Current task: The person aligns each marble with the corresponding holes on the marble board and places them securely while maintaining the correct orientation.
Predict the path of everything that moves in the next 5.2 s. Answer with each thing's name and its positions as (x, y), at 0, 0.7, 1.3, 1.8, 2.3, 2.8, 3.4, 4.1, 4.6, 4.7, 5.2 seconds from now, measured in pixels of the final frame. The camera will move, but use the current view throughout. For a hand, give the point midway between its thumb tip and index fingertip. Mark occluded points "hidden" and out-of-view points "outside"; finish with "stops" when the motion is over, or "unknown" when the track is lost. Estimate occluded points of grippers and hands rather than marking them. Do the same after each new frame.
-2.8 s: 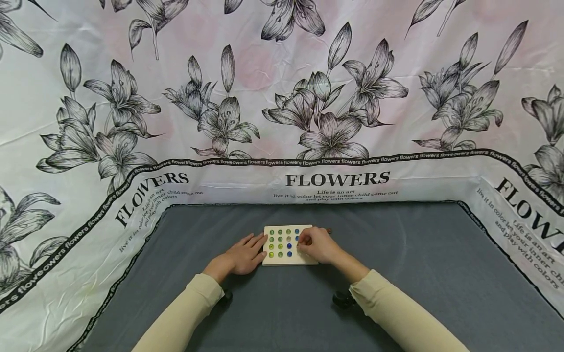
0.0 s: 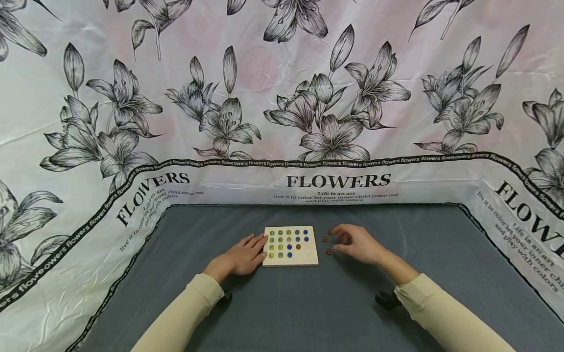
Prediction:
red glass marble: (330, 232) (330, 232) (329, 233) (329, 232) (330, 232) (334, 232) (339, 234) (342, 235) (340, 237) (340, 237) (336, 239)

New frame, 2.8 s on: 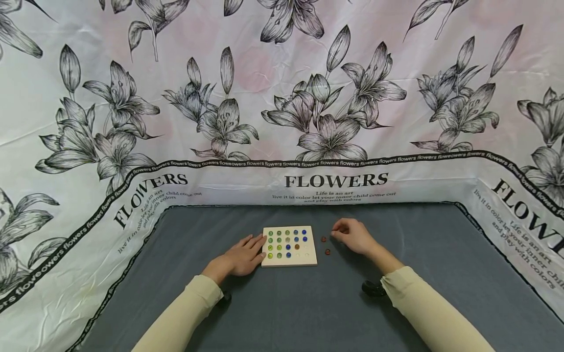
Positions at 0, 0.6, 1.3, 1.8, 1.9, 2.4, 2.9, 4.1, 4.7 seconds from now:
red glass marble: (332, 232) (338, 233) (340, 235) (339, 237) (339, 237) (334, 238) (328, 239) (315, 240) (305, 244)
right hand: (336, 231) (340, 233) (343, 235) (342, 236) (341, 237) (337, 239) (332, 240) (319, 240) (308, 246)

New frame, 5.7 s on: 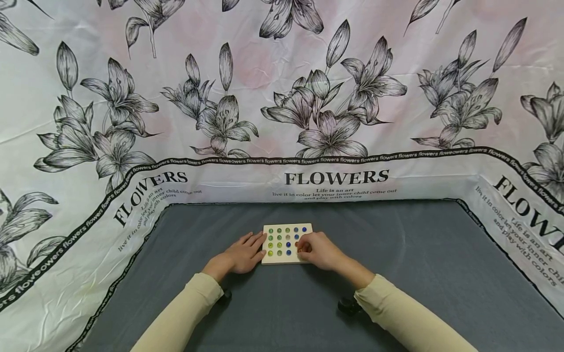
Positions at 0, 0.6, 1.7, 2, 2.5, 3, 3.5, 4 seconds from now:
right hand: (302, 252) (302, 252) (330, 237) (331, 233) (327, 233) (326, 239) (326, 239) (321, 241)

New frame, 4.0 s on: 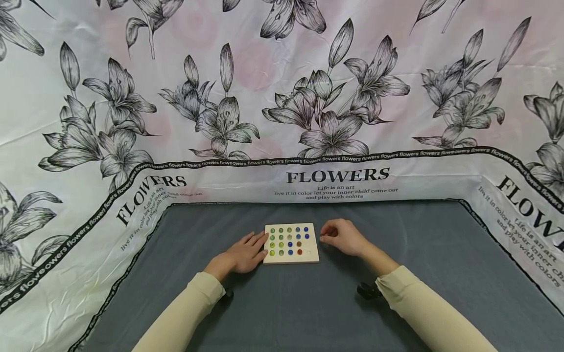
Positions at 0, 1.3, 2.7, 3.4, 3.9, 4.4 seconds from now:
red glass marble: (321, 236) (309, 240) stops
red glass marble: (330, 248) (330, 248) (330, 248) (329, 242) (324, 243) (319, 247)
right hand: (325, 237) (312, 241) (331, 244) (331, 242) (328, 243) (323, 247)

